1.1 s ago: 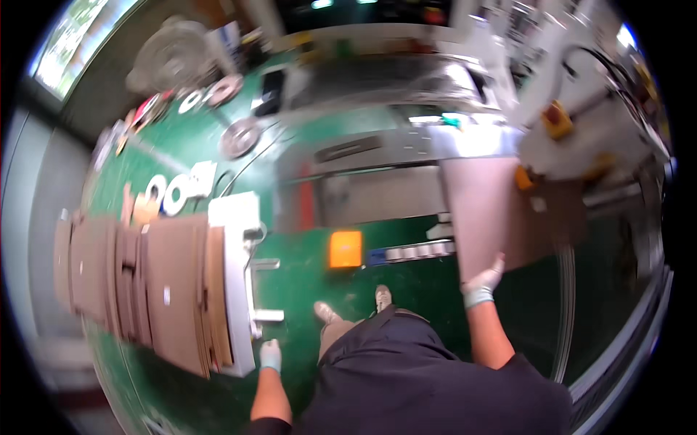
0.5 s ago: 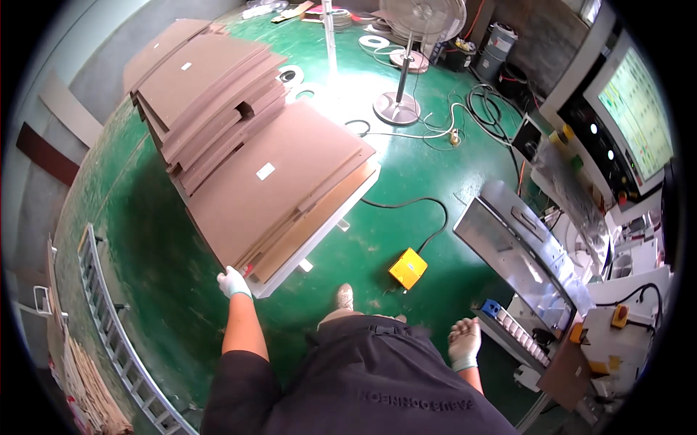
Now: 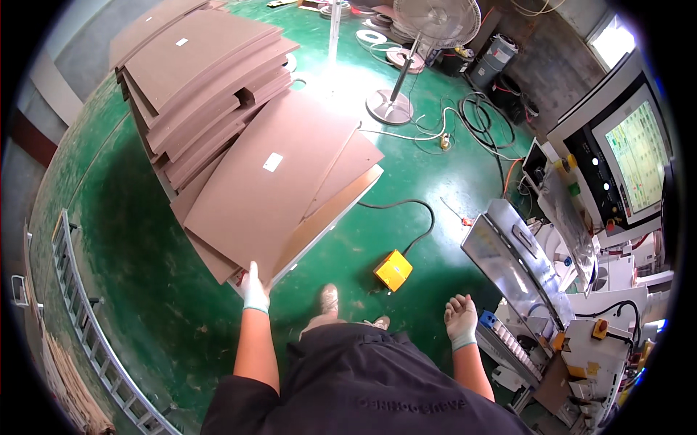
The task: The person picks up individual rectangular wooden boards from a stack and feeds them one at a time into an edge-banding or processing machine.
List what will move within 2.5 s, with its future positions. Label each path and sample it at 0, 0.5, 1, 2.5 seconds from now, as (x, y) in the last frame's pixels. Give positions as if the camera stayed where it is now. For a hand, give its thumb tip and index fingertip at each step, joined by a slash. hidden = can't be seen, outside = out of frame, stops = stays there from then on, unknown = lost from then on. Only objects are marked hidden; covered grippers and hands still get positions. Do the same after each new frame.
long brown wooden board with label: (272, 167) (299, 210) (332, 214) (465, 289)
left hand: (254, 262)/(258, 267) (296, 312)/(305, 307) (279, 312)/(281, 308) (360, 245)/(368, 240)
right hand: (467, 294)/(458, 298) (327, 300)/(324, 300) (376, 288)/(377, 284) (500, 357)/(493, 358)

